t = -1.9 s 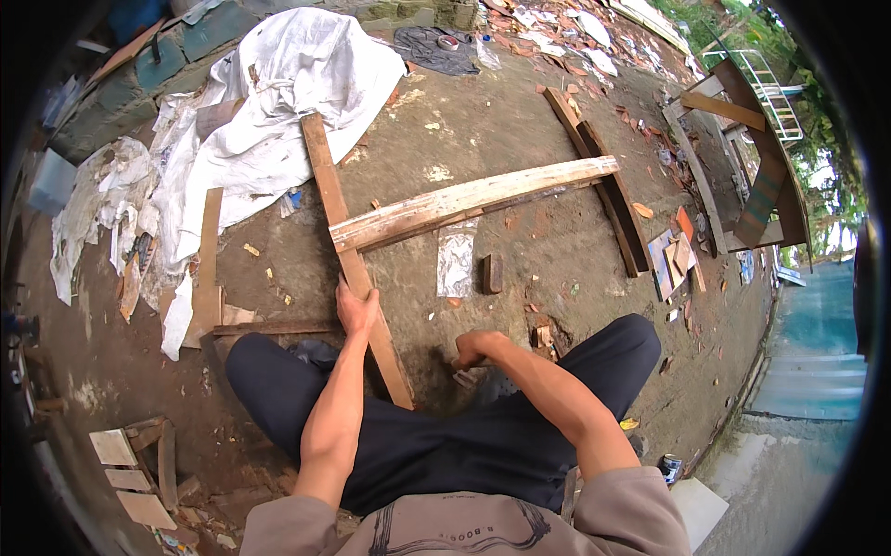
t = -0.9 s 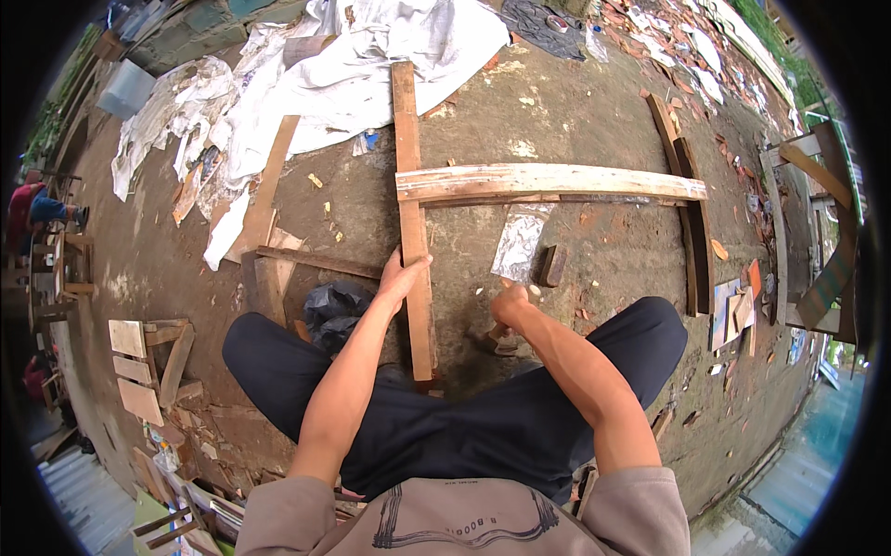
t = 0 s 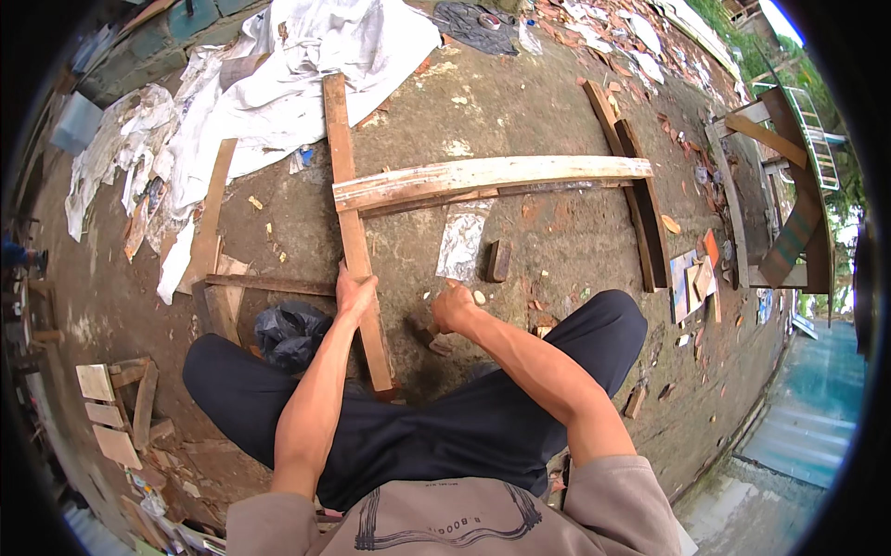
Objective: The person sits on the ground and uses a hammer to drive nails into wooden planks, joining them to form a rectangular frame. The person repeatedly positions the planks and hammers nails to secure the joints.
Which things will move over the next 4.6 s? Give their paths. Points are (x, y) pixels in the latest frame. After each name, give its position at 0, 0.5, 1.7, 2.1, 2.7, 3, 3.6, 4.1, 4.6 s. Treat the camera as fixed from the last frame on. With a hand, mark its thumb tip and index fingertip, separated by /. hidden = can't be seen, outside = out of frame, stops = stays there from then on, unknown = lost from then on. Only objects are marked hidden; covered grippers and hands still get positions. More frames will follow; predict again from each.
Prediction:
claw hammer with wooden handle: (444, 322) (442, 317) (438, 286) stops
left hand: (372, 278)/(351, 256) (375, 278)/(354, 257) (380, 279)/(346, 258) (395, 286)/(376, 250) (355, 358)/(358, 330) (365, 330)/(373, 327) (368, 328)/(379, 326) (366, 330)/(372, 327) (365, 329)/(372, 327)
right hand: (443, 326)/(446, 316) (444, 320)/(448, 310) (439, 292)/(443, 288) (435, 307)/(445, 291) (439, 298)/(444, 295) stops

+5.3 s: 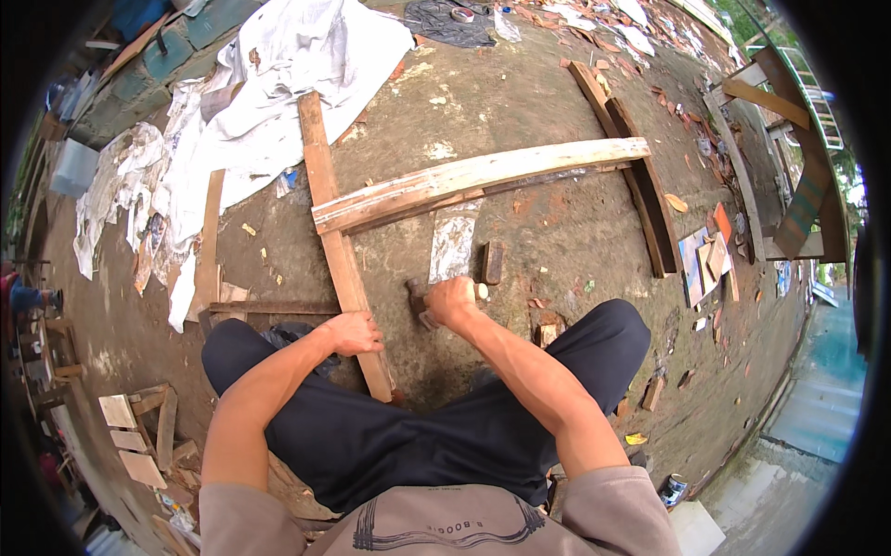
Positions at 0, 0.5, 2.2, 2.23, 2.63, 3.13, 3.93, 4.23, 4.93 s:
claw hammer with wooden handle: (439, 299) (441, 301) (433, 298) (434, 298) (432, 297) (433, 301) (424, 301) (421, 301) (435, 298)
black plastic bag of nails: (294, 338) (294, 338) (298, 361) (298, 362) (304, 359) (304, 355) (302, 358) (302, 353) (308, 359)
left hand: (363, 346)/(371, 346) (365, 345)/(373, 345) (305, 353)/(294, 336) (305, 350)/(292, 335) (313, 357)/(315, 345) (315, 350)/(322, 347) (326, 352)/(324, 343) (311, 346)/(307, 342) (314, 345)/(311, 348)
right hand: (441, 306)/(444, 303) (447, 307)/(447, 302) (437, 310)/(436, 300) (438, 312)/(437, 300) (435, 312)/(433, 298) (433, 313)/(433, 303) (429, 324)/(427, 315) (428, 327)/(425, 314) (427, 306)/(428, 300)

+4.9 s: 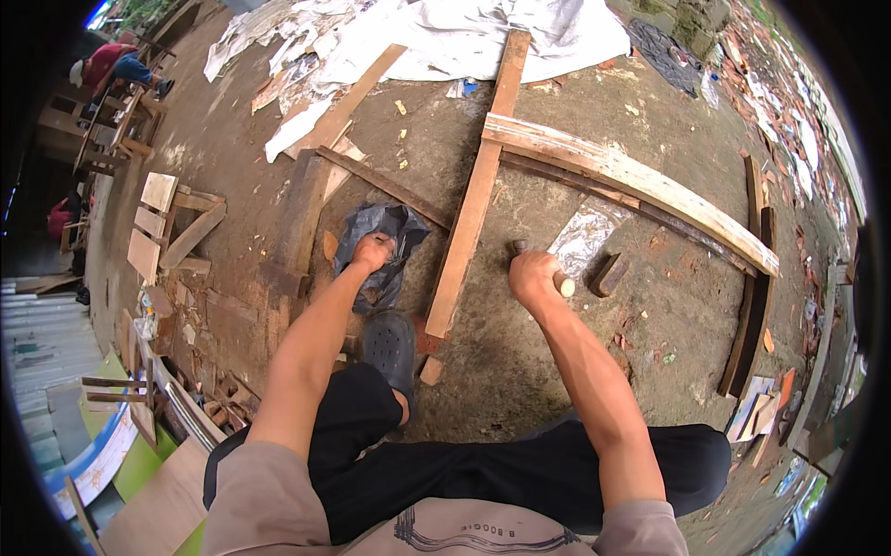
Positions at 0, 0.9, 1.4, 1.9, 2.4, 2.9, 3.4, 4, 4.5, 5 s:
black plastic bag of nails: (380, 250) (379, 246) (375, 246) (385, 248) (373, 233) (363, 250) (371, 246) (369, 239) stops
left hand: (391, 246)/(386, 248) (387, 255)/(374, 247) (395, 244)/(380, 233) (388, 239)/(382, 230) (389, 193)/(387, 191) (368, 238)/(357, 216) (377, 247)/(363, 232) (369, 253)/(360, 233) (378, 199)/(379, 193) (368, 281)/(364, 273)
right hand: (525, 276)/(528, 272) (526, 275)/(529, 271) (529, 278)/(534, 270) (531, 273)/(534, 272) (524, 276)/(526, 270) (525, 270)/(526, 265) (524, 274)/(526, 267) (521, 278)/(522, 273) (521, 278)/(522, 275) (485, 244)/(489, 251)

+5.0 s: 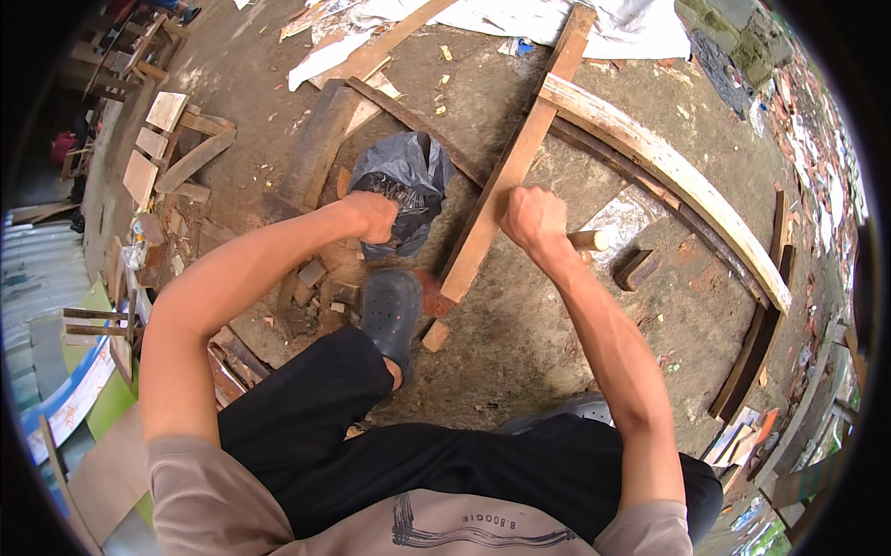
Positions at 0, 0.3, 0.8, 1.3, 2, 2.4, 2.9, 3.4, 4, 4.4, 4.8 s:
claw hammer with wooden handle: (574, 240) (574, 240) (574, 240) (574, 240) (574, 240) (574, 240) (590, 246) (757, 315) (735, 336) (739, 328) (751, 327)
small metal nails: hidden (403, 212) hidden hidden (405, 157) hidden hidden hidden hidden hidden hidden
left hand: (383, 227)/(380, 219) (379, 227)/(380, 216) (372, 213)/(374, 208) (367, 212)/(368, 210) (401, 163)/(405, 164) (600, 238)/(574, 210) (618, 228)/(612, 218) (777, 313)/(779, 289) (752, 330)/(747, 319) (752, 316)/(744, 313) (758, 323)/(752, 311)
right hand: (520, 210)/(521, 219) (433, 221)/(432, 217) (399, 185)/(402, 183) (408, 180)/(412, 185) (473, 144)/(467, 142) (682, 175)/(677, 181) (681, 221)/(673, 216) (746, 355)/(745, 346) (732, 393)/(730, 388) (708, 370)/(702, 370) (711, 357)/(703, 363)

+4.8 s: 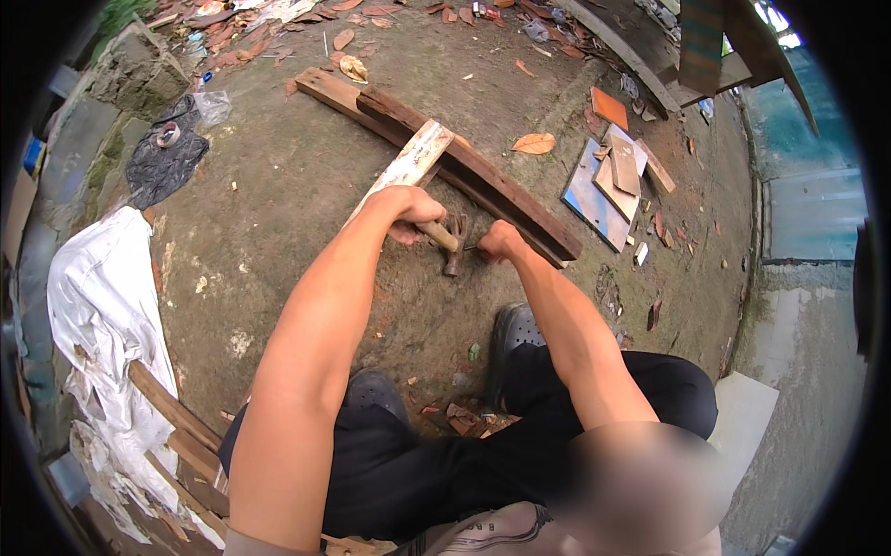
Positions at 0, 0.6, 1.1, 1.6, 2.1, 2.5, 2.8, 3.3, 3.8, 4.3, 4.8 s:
claw hammer with wooden handle: (441, 236) (427, 259) (445, 259) (450, 267) (443, 266) (438, 259) stops
small metal nails: hidden hidden (393, 109) (413, 111) (406, 113) (405, 110) (402, 120) (406, 120) stops
left hand: (439, 219)/(420, 234) (426, 167)/(420, 177) (397, 112)/(387, 106) (413, 111)/(401, 95) (407, 107)/(404, 109) (409, 112)/(402, 112) (408, 121)/(401, 124) (410, 120)/(404, 122) (408, 124)/(403, 125) stops
right hand: (481, 242)/(485, 254) (421, 247)/(425, 256) (431, 250)/(430, 254) (432, 262)/(437, 269) (429, 259)/(438, 266) (433, 251)/(441, 256) (471, 189)/(491, 171) (478, 212)/(494, 195) (484, 208)/(497, 190) (489, 209)/(498, 191) (478, 208)/(493, 186)

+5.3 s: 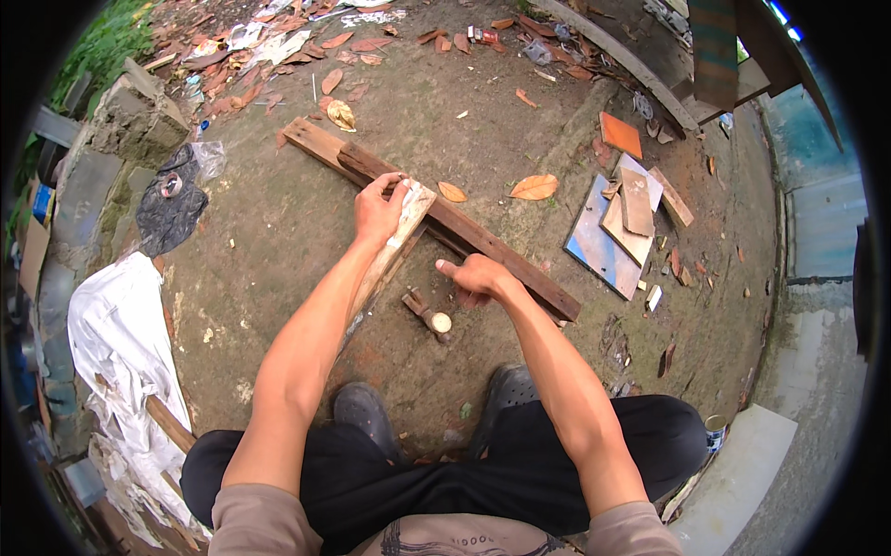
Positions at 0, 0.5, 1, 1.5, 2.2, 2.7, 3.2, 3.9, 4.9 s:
claw hammer with wooden handle: (430, 318) (431, 320) (460, 356) (471, 198) (443, 182) stops
small metal nails: (405, 178) (408, 178) (412, 176) (416, 176) (420, 180) stops
right hand: (438, 261)/(462, 290) (421, 313)/(428, 332) (429, 345)/(448, 353) (451, 193)/(463, 200) (423, 176)/(442, 170) (430, 187)/(446, 179) stops

